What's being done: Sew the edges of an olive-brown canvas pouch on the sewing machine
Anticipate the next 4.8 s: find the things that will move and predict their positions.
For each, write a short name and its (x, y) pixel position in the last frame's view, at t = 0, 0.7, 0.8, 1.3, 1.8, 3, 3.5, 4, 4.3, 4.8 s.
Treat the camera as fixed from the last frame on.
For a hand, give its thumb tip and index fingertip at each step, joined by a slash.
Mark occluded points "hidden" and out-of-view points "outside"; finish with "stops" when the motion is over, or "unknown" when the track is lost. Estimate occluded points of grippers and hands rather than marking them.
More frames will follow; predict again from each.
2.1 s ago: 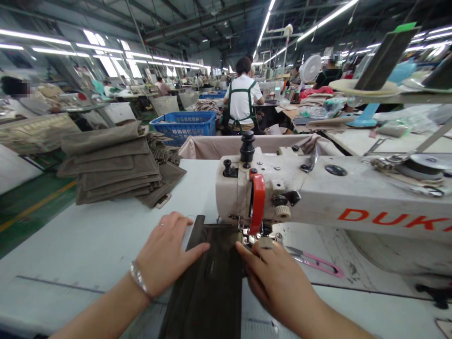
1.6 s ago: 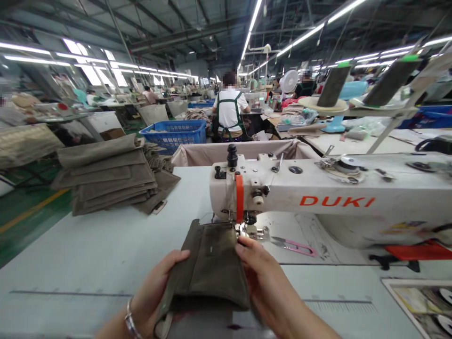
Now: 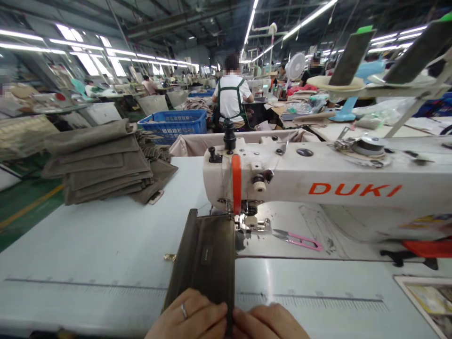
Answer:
olive-brown canvas pouch: (207, 259) (206, 235) (208, 230) (205, 213) (206, 195) (194, 252) (196, 241) (197, 226) (202, 208) (195, 220)

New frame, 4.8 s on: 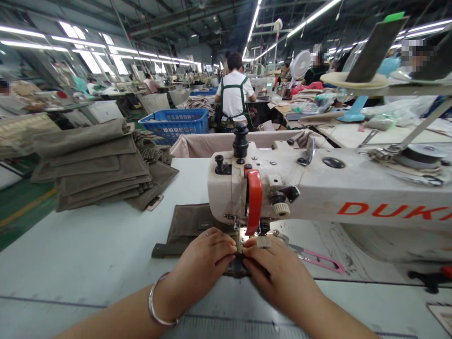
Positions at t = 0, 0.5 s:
olive-brown canvas pouch: (196, 232) (199, 221)
left hand: (236, 254)/(241, 252) (236, 239)/(239, 240)
right hand: (250, 258)/(242, 257) (252, 245)/(244, 245)

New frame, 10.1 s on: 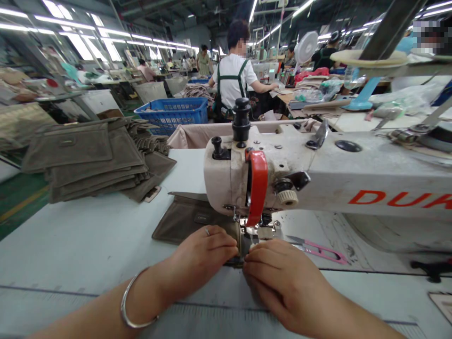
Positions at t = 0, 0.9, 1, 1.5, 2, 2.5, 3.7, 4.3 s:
olive-brown canvas pouch: (199, 224) (199, 207) (199, 205) (199, 202) (196, 273) (198, 277) (213, 293) (211, 272)
left hand: (232, 256)/(241, 256) (234, 234)/(238, 236) (234, 228)/(237, 231) (231, 221)/(235, 224) (232, 238)/(239, 233) (193, 237)/(196, 213) (215, 260)/(241, 245) (224, 282)/(246, 261)
right hand: (256, 278)/(247, 282) (249, 255)/(238, 237) (248, 253)/(238, 234) (248, 252)/(239, 233) (251, 258)/(240, 243) (254, 260)/(239, 247) (249, 309)/(234, 293) (245, 320)/(238, 305)

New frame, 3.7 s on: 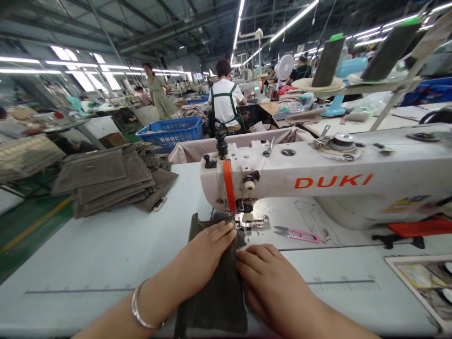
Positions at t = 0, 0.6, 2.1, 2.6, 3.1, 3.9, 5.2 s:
olive-brown canvas pouch: (215, 275) (213, 259) (211, 256) (209, 236) (209, 217) (207, 197) (202, 253)
left hand: (216, 250)/(237, 236) (224, 265)/(240, 248) (229, 304)/(240, 309) (226, 272)/(236, 279) (228, 245)/(234, 246) (228, 216)/(232, 219) (232, 276)/(238, 252)

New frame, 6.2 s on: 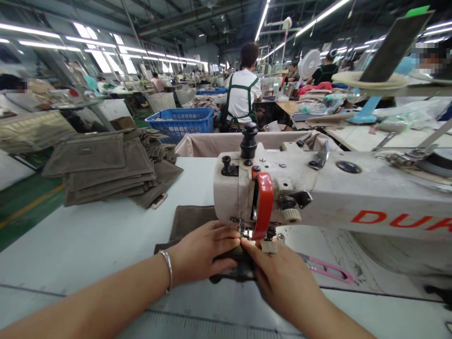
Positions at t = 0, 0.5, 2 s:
olive-brown canvas pouch: (203, 235) (201, 222) (201, 218)
left hand: (236, 263)/(242, 243) (233, 257)/(239, 251) (236, 239)/(240, 241)
right hand: (263, 263)/(244, 248) (261, 250)/(268, 263) (254, 246)/(246, 242)

